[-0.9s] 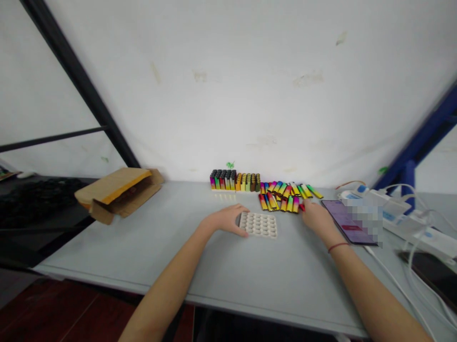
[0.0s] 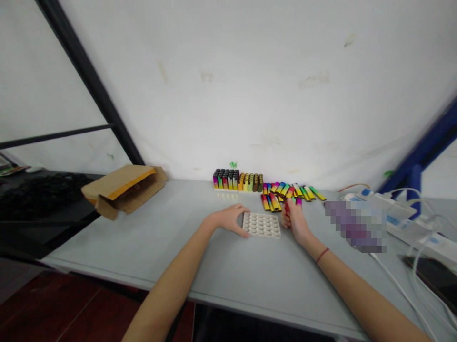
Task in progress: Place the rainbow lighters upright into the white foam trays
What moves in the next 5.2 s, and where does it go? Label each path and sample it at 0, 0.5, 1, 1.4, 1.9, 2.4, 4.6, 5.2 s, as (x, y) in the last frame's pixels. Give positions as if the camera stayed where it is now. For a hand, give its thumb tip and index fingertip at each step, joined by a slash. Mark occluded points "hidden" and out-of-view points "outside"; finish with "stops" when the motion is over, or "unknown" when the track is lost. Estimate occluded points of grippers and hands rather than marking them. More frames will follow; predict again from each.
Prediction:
red rainbow lighter: (287, 212) (293, 211) (295, 211) (297, 211) (284, 204) (259, 215) (258, 207) (258, 207)
purple rainbow lighter: (299, 201) (299, 201) (299, 201) (299, 201) (299, 201) (299, 201) (305, 207) (307, 207)
left hand: (247, 240)/(251, 215) (246, 240)/(251, 215) (247, 240)/(251, 215) (247, 239)/(250, 214) (249, 239)/(252, 214) (258, 245)/(260, 217) (254, 240)/(254, 213) (254, 240)/(254, 213)
right hand: (287, 198)/(286, 213) (294, 199)/(294, 214) (297, 199)/(295, 214) (299, 200)/(297, 214) (280, 202)/(278, 203) (262, 216)/(261, 211) (310, 197)/(305, 210) (310, 198)/(306, 211)

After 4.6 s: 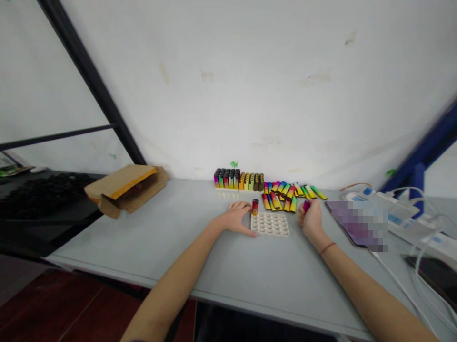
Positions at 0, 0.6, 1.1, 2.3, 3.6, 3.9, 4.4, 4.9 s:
purple rainbow lighter: (306, 206) (308, 206) (296, 205) (258, 211) stops
green rainbow lighter: (319, 193) (319, 193) (319, 193) (319, 193) (309, 204) (300, 205) (308, 205) (306, 205)
right hand: (311, 196)/(306, 209) (311, 197)/(307, 210) (298, 196)/(290, 201) (284, 201)/(278, 192) (304, 205)/(311, 201) (294, 203)/(302, 198) (304, 199)/(307, 195) unknown

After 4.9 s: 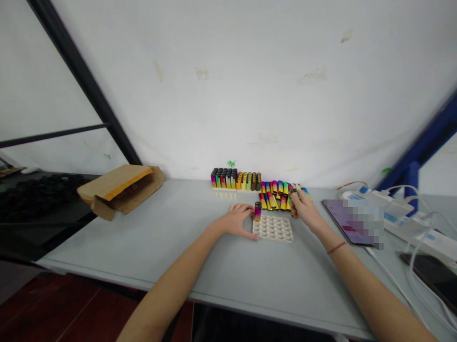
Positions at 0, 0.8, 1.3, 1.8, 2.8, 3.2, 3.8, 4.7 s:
green rainbow lighter: (303, 204) (300, 205) (297, 207) (294, 208) (250, 219) (251, 215) stops
silver rainbow lighter: hidden hidden (310, 211) (310, 211) (310, 211) (310, 211) (311, 208) (290, 201)

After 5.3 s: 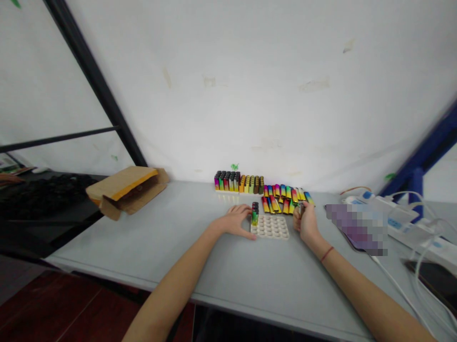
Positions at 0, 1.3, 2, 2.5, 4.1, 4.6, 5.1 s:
silver rainbow lighter: (300, 211) (296, 211) (257, 222) stops
right hand: (302, 200)/(301, 214) (302, 196)/(295, 211) (258, 225)/(254, 216) (288, 208)/(284, 205) (298, 201)/(296, 218) stops

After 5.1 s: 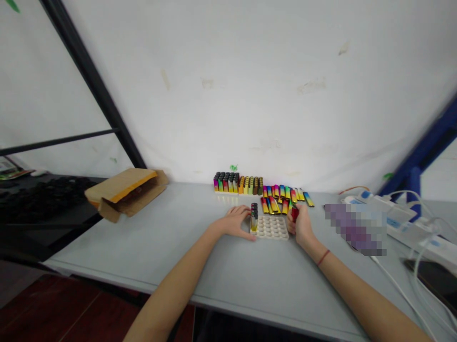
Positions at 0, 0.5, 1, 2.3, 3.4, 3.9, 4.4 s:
red rainbow lighter: (295, 214) (277, 211) (256, 226) stops
right hand: (296, 201)/(294, 217) (278, 208)/(274, 206) (258, 228)/(254, 219) unknown

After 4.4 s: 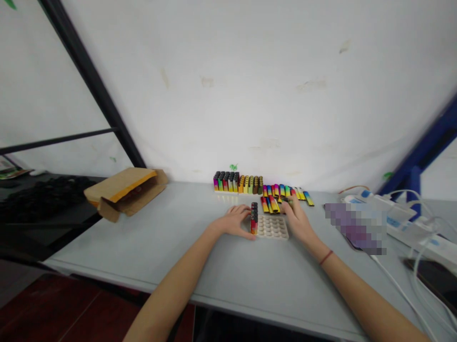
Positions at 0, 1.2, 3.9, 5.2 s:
green rainbow lighter: hidden hidden (307, 206) (270, 212)

